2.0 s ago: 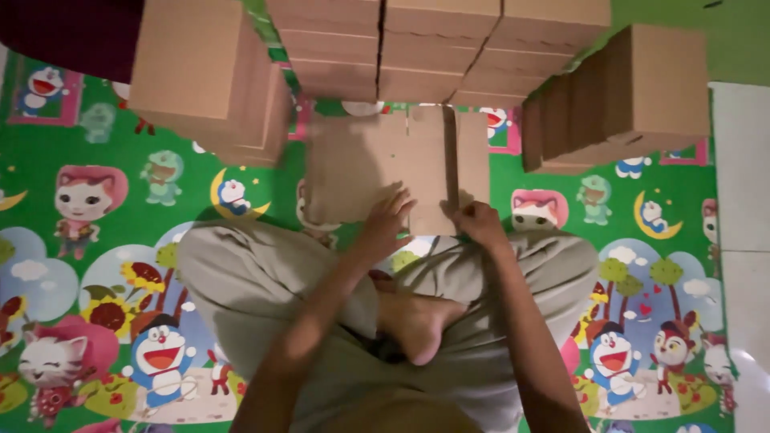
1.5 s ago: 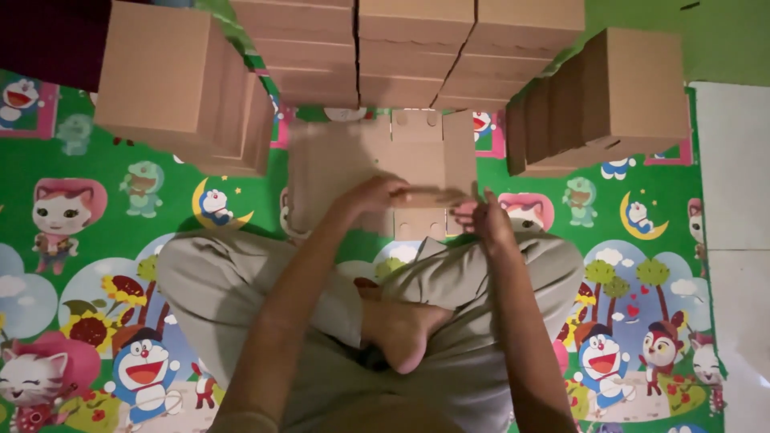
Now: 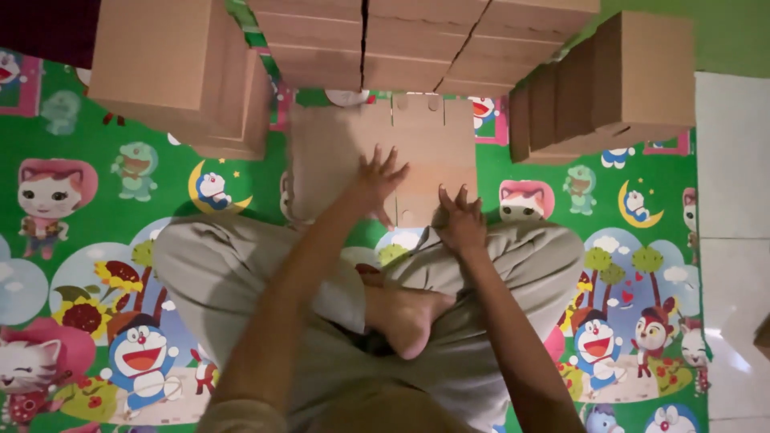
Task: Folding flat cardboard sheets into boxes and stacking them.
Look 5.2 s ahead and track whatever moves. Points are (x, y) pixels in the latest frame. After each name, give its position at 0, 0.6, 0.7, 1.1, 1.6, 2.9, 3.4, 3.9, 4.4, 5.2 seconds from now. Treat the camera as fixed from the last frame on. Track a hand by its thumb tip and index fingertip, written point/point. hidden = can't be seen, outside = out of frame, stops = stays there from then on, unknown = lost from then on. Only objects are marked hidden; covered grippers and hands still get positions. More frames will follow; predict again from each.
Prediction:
brown cardboard box blank: (383, 162) (380, 162) (379, 163) (381, 159) (379, 158) (377, 148) (377, 153) (381, 151) (379, 149) (380, 162)
left hand: (397, 225)/(411, 164) (373, 189)/(392, 182) (374, 182)/(391, 175) (371, 180)/(385, 162) (352, 207)/(363, 168) (351, 146)/(351, 150) (365, 132)/(362, 135) (397, 138)/(415, 98) (411, 124)/(411, 124) (405, 179)/(421, 151)
right hand: (439, 230)/(439, 187) (433, 231)/(436, 189) (433, 231)/(436, 189) (397, 222)/(409, 187) (377, 220)/(377, 188) (314, 222)/(317, 194) (363, 192)/(357, 189) (457, 153)/(455, 100) (466, 130)/(459, 99) (450, 171)/(454, 137)

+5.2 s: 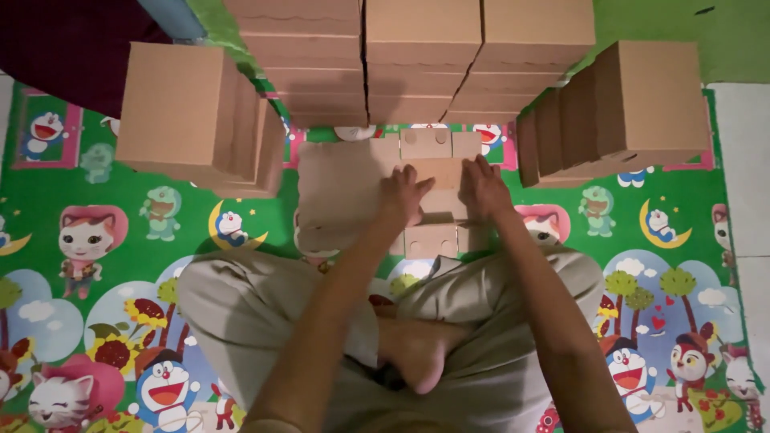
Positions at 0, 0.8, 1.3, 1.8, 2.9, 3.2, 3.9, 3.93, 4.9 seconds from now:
left hand: (416, 206)/(432, 178) (420, 211)/(424, 191) (395, 190)/(402, 181) (369, 171)/(368, 139) (353, 202)/(368, 175) (354, 201)/(366, 171) (351, 207)/(365, 186) (351, 207)/(366, 185) (374, 192)/(367, 151)
right hand: (463, 196)/(465, 162) (428, 191)/(438, 158) (424, 196)/(411, 162) (431, 201)/(411, 165) (431, 199)/(408, 163) (429, 202)/(407, 163) (416, 192)/(408, 157) (412, 190)/(409, 157) (405, 196)/(408, 158)

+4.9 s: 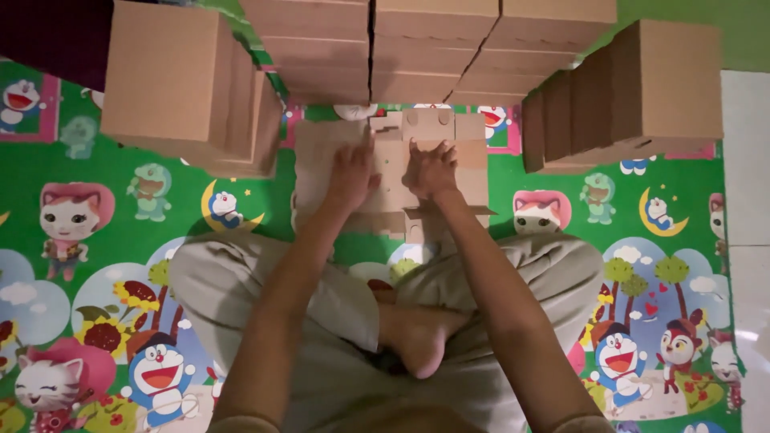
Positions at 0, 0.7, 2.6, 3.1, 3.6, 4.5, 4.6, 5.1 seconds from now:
brown cardboard box blank: (391, 174) (393, 169) (413, 170) (411, 179) (400, 174) (386, 218) (376, 224) (402, 225)
left hand: (377, 176)/(372, 133) (377, 203)/(375, 165) (322, 158)/(330, 144) (347, 192)/(338, 169) (486, 196)/(487, 203) (425, 278)/(429, 273) (419, 285)/(424, 275) (445, 314)/(428, 285)
right hand: (409, 181)/(413, 141) (380, 176)/(373, 148) (328, 143)/(352, 134) (362, 186)/(363, 160) (450, 226)/(457, 222) (441, 273)/(444, 268) (429, 283)/(434, 277) (431, 295)/(431, 296)

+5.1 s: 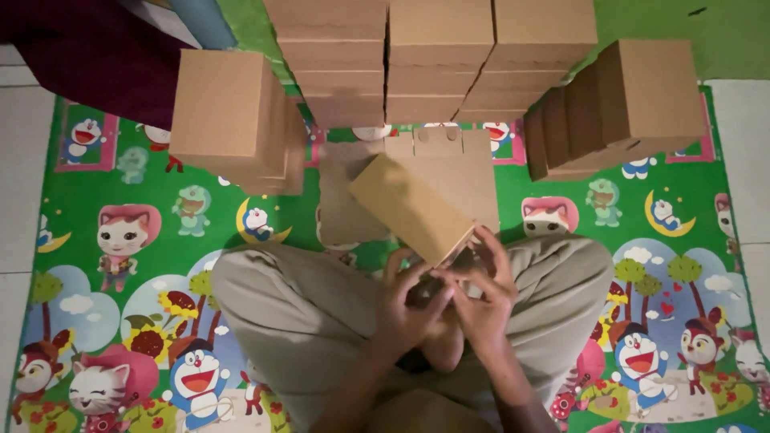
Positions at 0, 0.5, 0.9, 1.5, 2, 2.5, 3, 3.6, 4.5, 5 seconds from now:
brown cardboard box blank: (411, 212) (425, 194) (387, 192) (387, 193) (391, 194) (393, 195) (393, 194) (386, 192) (380, 207) (389, 209)
left hand: (451, 288)/(436, 263) (394, 258)/(398, 260) (418, 274)/(409, 254) (409, 252)/(407, 245) (415, 258)/(414, 247) (394, 260)/(388, 249) (339, 247)/(338, 231) (435, 201)/(414, 186) (415, 239)/(412, 222) (426, 261)/(410, 245)
right hand: (438, 271)/(438, 271) (486, 273)/(485, 259) (445, 256)/(454, 260) (420, 253)/(437, 240) (418, 257)/(428, 245) (417, 265)/(428, 257) (414, 261)/(421, 257) (421, 240)/(425, 234) (420, 243)/(419, 238) (426, 233)/(430, 235)

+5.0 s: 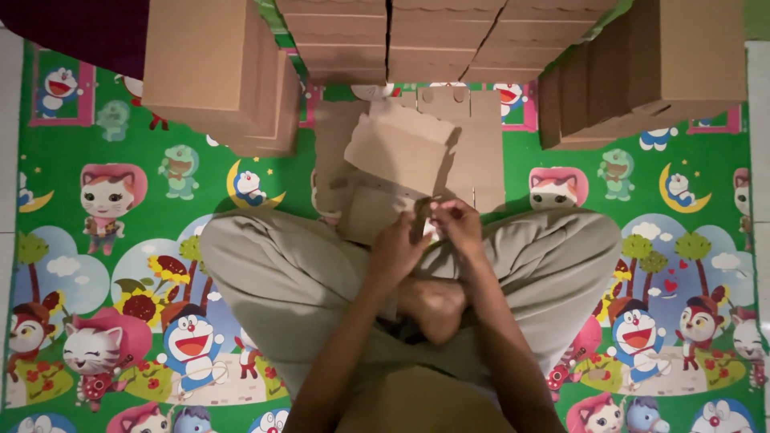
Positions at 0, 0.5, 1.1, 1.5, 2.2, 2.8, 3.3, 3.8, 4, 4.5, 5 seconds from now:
brown cardboard box blank: (395, 180) (396, 182) (384, 170) (387, 173) (386, 182) (386, 174) (387, 171) (390, 169) (393, 169) (400, 164) (402, 164)
left hand: (432, 238)/(416, 221) (416, 259)/(412, 258) (439, 250)/(437, 223) (373, 254)/(378, 237) (405, 225)/(406, 230) (398, 206)/(395, 206) (411, 207)/(413, 202) (416, 207)/(419, 199) (424, 202)/(429, 199) (439, 203)/(432, 199) (427, 194)/(422, 198)
right hand: (433, 207)/(437, 209) (430, 213)/(432, 209) (440, 165)/(444, 173) (432, 211)/(437, 214) (418, 225)/(424, 234) (423, 221)/(419, 223) (413, 216)/(415, 217) (419, 217)/(424, 211) (421, 210)/(424, 207) (473, 210)/(473, 208) (477, 206)/(472, 211)

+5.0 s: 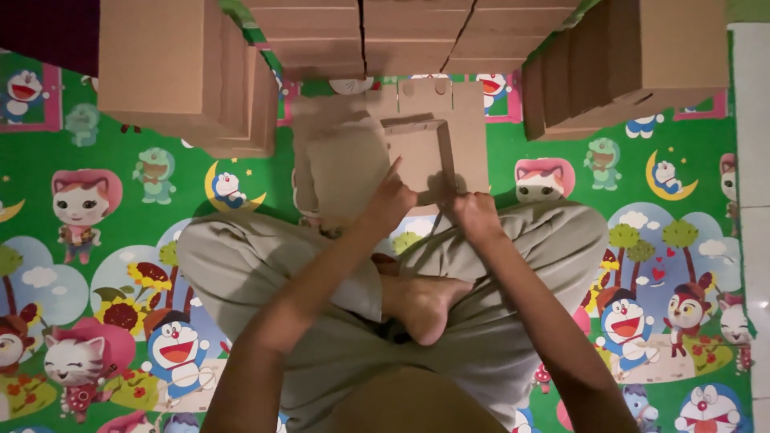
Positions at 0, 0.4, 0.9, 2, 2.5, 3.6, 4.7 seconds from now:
brown cardboard box blank: (384, 167) (378, 162) (368, 154) (378, 178) (386, 186) (391, 191) (382, 193)
left hand: (410, 197)/(406, 201) (404, 189)/(394, 169) (351, 201)/(319, 178) (349, 208)/(347, 204) (354, 206)/(349, 205) (437, 176)/(434, 157) (433, 169)/(423, 158)
right hand: (461, 207)/(456, 213) (452, 200)/(448, 208) (415, 180)/(439, 195) (431, 203)/(433, 204) (439, 157)/(435, 139) (449, 154)/(443, 149) (429, 161)/(432, 143)

